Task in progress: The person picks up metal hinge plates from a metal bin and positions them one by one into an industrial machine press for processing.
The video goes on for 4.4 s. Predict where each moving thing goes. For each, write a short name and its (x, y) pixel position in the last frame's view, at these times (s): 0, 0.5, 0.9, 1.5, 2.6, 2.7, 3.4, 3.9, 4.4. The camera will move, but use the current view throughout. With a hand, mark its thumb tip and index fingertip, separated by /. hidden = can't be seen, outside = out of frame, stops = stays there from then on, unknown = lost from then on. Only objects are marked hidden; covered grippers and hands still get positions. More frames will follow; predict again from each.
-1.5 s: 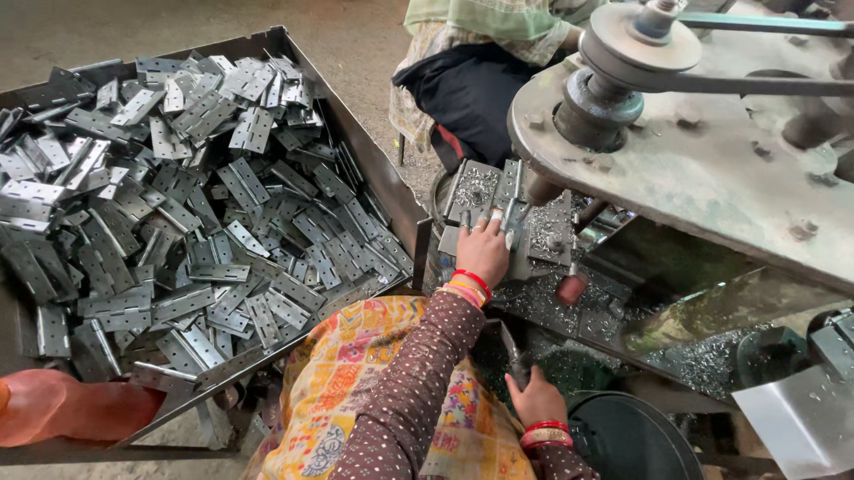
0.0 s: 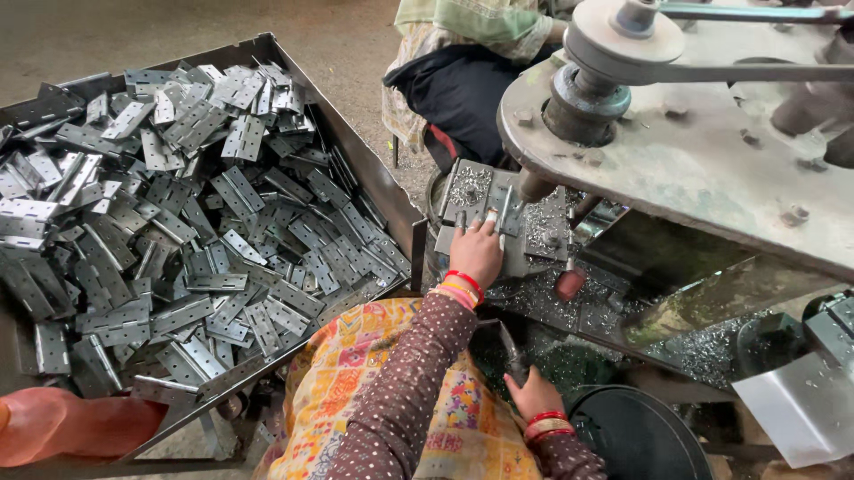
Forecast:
metal hinge plate: (504, 213) (504, 203) (503, 251) (502, 247) (499, 264) (496, 262) (491, 251) (501, 234) (500, 233)
left hand: (497, 245)/(494, 244) (500, 234)/(497, 235) (502, 288)/(500, 277) (515, 269)/(516, 259) (507, 288)/(502, 265) (509, 285)/(500, 266) (500, 281)/(492, 267) (507, 263)/(499, 253) (503, 261)/(496, 254)

